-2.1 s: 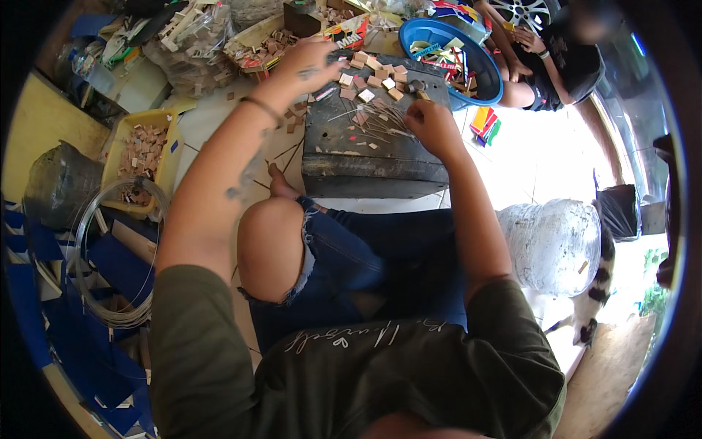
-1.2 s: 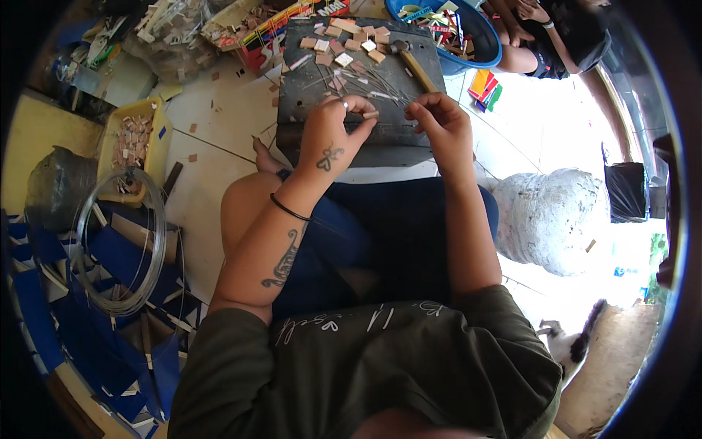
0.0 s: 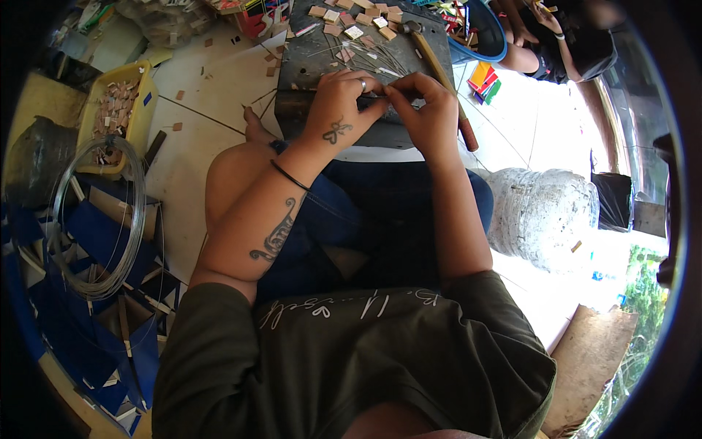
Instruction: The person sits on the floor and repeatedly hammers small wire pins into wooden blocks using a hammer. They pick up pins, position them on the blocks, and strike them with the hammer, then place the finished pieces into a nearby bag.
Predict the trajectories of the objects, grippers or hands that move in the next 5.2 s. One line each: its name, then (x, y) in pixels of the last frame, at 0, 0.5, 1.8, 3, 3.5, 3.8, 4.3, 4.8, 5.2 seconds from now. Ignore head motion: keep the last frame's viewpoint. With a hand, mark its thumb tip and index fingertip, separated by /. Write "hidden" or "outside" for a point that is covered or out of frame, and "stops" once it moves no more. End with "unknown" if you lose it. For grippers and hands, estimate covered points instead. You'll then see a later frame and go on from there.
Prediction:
wooden-handled hammer: (440, 75) (444, 75) (440, 129) (438, 76) (438, 76) (438, 76) (438, 76) (446, 88) (452, 110)
left hand: (385, 100)/(379, 94) (388, 94)/(382, 96) (388, 94)/(382, 96) (385, 100)/(382, 97) (394, 101)/(387, 107) (389, 111)/(380, 120) (380, 107)/(382, 96) (383, 91)/(377, 91) (380, 87)/(375, 86)
right hand: (387, 92)/(394, 87) (453, 99)/(458, 79) (465, 191)/(467, 148) (402, 99)/(410, 87) (411, 86)/(405, 93) (410, 87)/(401, 103) (401, 101)/(410, 91) (457, 125)/(459, 109) (465, 169)/(467, 140)

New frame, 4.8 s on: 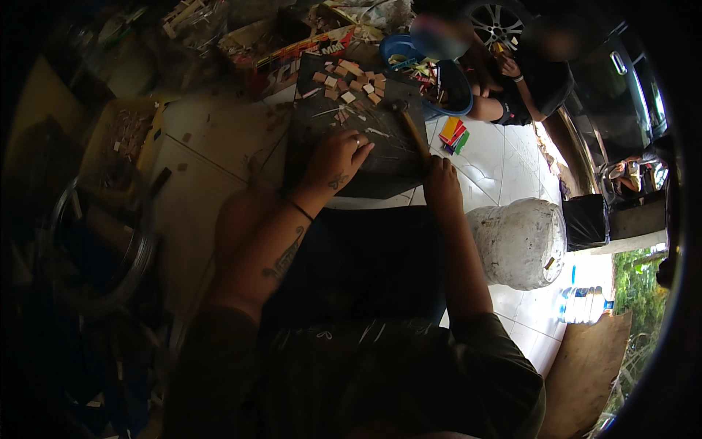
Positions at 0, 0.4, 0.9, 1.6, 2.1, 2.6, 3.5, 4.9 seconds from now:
wooden-handled hammer: (420, 143) (426, 160) (425, 157) (419, 164) (417, 164) (419, 138) (412, 117) (412, 117)
left hand: (371, 147)/(365, 147) (368, 143)/(364, 143) (369, 144)/(364, 144) (367, 144)/(363, 145) (369, 147)/(364, 144) (188, 110)/(186, 107) (357, 87)/(354, 75) (367, 151)/(364, 146)
right hand: (430, 173)/(431, 160) (438, 206)/(439, 182) (441, 207)/(442, 173) (436, 210)/(439, 177) (435, 203)/(434, 173) (420, 153)/(424, 135) (398, 120)/(401, 115) (389, 141)/(392, 138)

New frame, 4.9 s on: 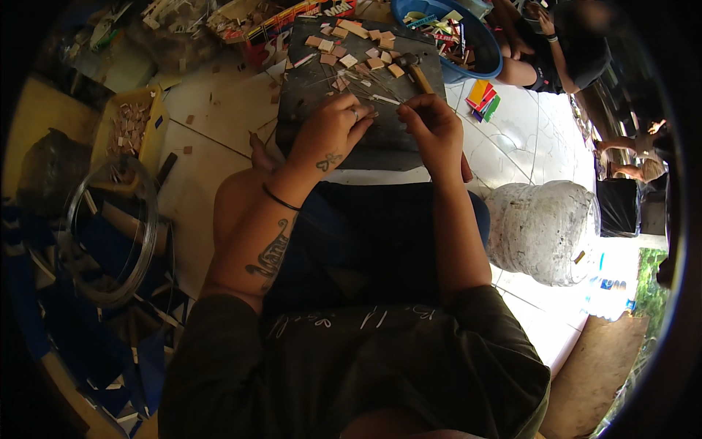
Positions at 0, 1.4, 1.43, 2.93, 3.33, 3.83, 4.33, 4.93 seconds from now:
wooden-handled hammer: (426, 88) (426, 88) (426, 88) (442, 127) (440, 147) (437, 148) (433, 149) (461, 137)
small wooden block: (371, 114) (374, 124) (374, 125) (372, 118) (371, 116) (373, 120) (373, 120) (378, 127)
thin wire pin: (398, 108) (383, 121) (383, 121) hidden hidden hidden hidden hidden
right hand: (399, 109)/(403, 106) (388, 116)/(396, 114) (389, 116)/(396, 114) (458, 166)/(455, 141) (472, 196)/(471, 158) (471, 198)/(470, 158) (466, 198)/(463, 159) (477, 194)/(477, 158)

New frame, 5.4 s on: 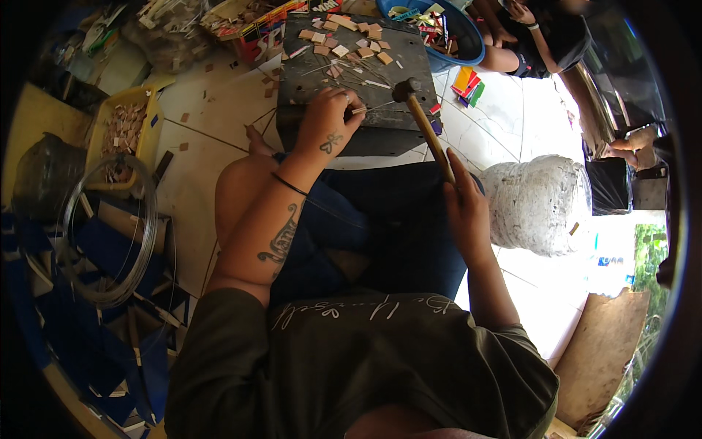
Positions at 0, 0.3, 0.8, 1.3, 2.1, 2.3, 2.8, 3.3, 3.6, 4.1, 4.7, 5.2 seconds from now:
wooden-handled hammer: (430, 136) (415, 142) (415, 140) (439, 127) (441, 121) (429, 119) (429, 112) (406, 90) (398, 85) stops
small wooden block: (358, 111) (358, 111) (358, 111) (364, 100) (374, 101) (372, 99) (375, 103) hidden hidden hidden hidden hidden
pinkish square wooden block: hidden hidden hidden hidden hidden hidden hidden hidden hidden (362, 99) (371, 111) (379, 121)
left hand: (363, 112)/(359, 107) (363, 116)/(357, 113) (363, 114)/(358, 111) (371, 102)/(370, 94) (382, 99)/(377, 100) (381, 102)/(375, 102) (382, 108)/(377, 100) (375, 113)/(370, 100) (371, 114)/(368, 98) (374, 109)/(361, 77) (323, 68)/(316, 57) (357, 98)/(348, 82)
right hand: (448, 184)/(451, 148) (433, 190)/(432, 153) (434, 185)/(432, 151) (452, 179)/(456, 146) (457, 175)/(460, 142) (454, 172)/(454, 135) (449, 161)/(448, 125) (395, 127)/(402, 103) (368, 124)/(370, 104) (378, 127)/(381, 111) (371, 116)/(370, 114) (408, 81)/(409, 82)

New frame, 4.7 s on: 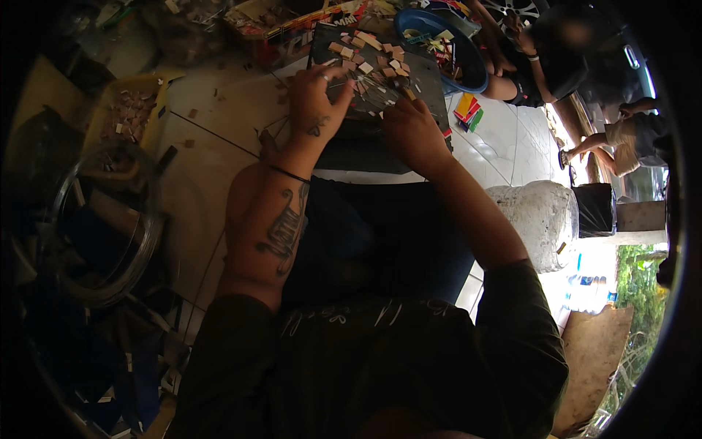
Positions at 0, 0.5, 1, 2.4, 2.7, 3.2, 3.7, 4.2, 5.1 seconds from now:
thin wire pin: hidden (420, 110) (419, 117) (401, 127) (398, 127) (399, 126) (399, 125) (399, 125) hidden
left hand: (352, 83)/(346, 71) (378, 115)/(370, 99) (390, 128)/(391, 122) (388, 133)/(388, 126) (388, 133)/(388, 127) (388, 134)/(389, 126) (388, 133)/(389, 126) (388, 133)/(389, 127) (400, 126)/(395, 125)
right hand: (388, 134)/(388, 132) (427, 105)/(428, 106) (421, 120)/(425, 115) (407, 123)/(413, 120) (405, 123)/(411, 119) (405, 123)/(411, 119) (405, 122)/(411, 119) (405, 121)/(410, 119) (423, 136)/(435, 117)

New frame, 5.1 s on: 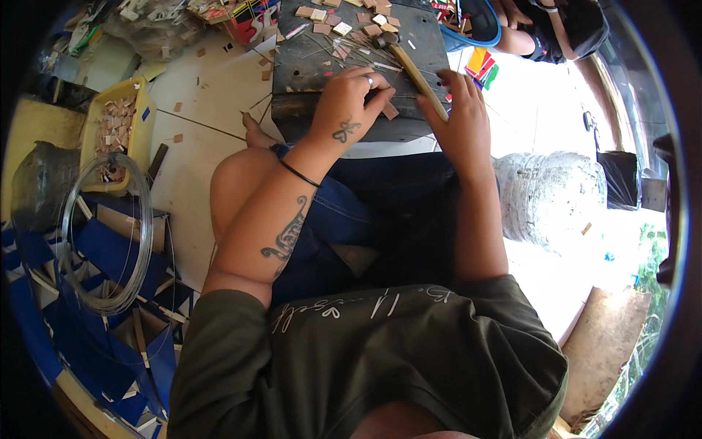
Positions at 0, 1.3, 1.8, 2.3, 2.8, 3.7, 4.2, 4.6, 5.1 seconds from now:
wooden-handled hammer: (423, 88) (466, 119) (441, 88) (443, 70) (443, 70) (443, 70) (430, 89) (447, 123) (452, 153)
left hand: (391, 93)/(385, 91) (388, 90)/(380, 93) (379, 94)/(378, 90) (404, 120)/(401, 129) (402, 114)/(407, 152) (374, 97)/(374, 89) (377, 96)/(371, 94) stops
right hand: (422, 101)/(435, 78) (482, 177)/(481, 142) (434, 118)/(440, 94) (412, 106)/(413, 105) (430, 98)/(416, 112) (385, 82)/(388, 76) (435, 123)/(448, 101) (458, 166)/(459, 137) (469, 191)/(470, 153)

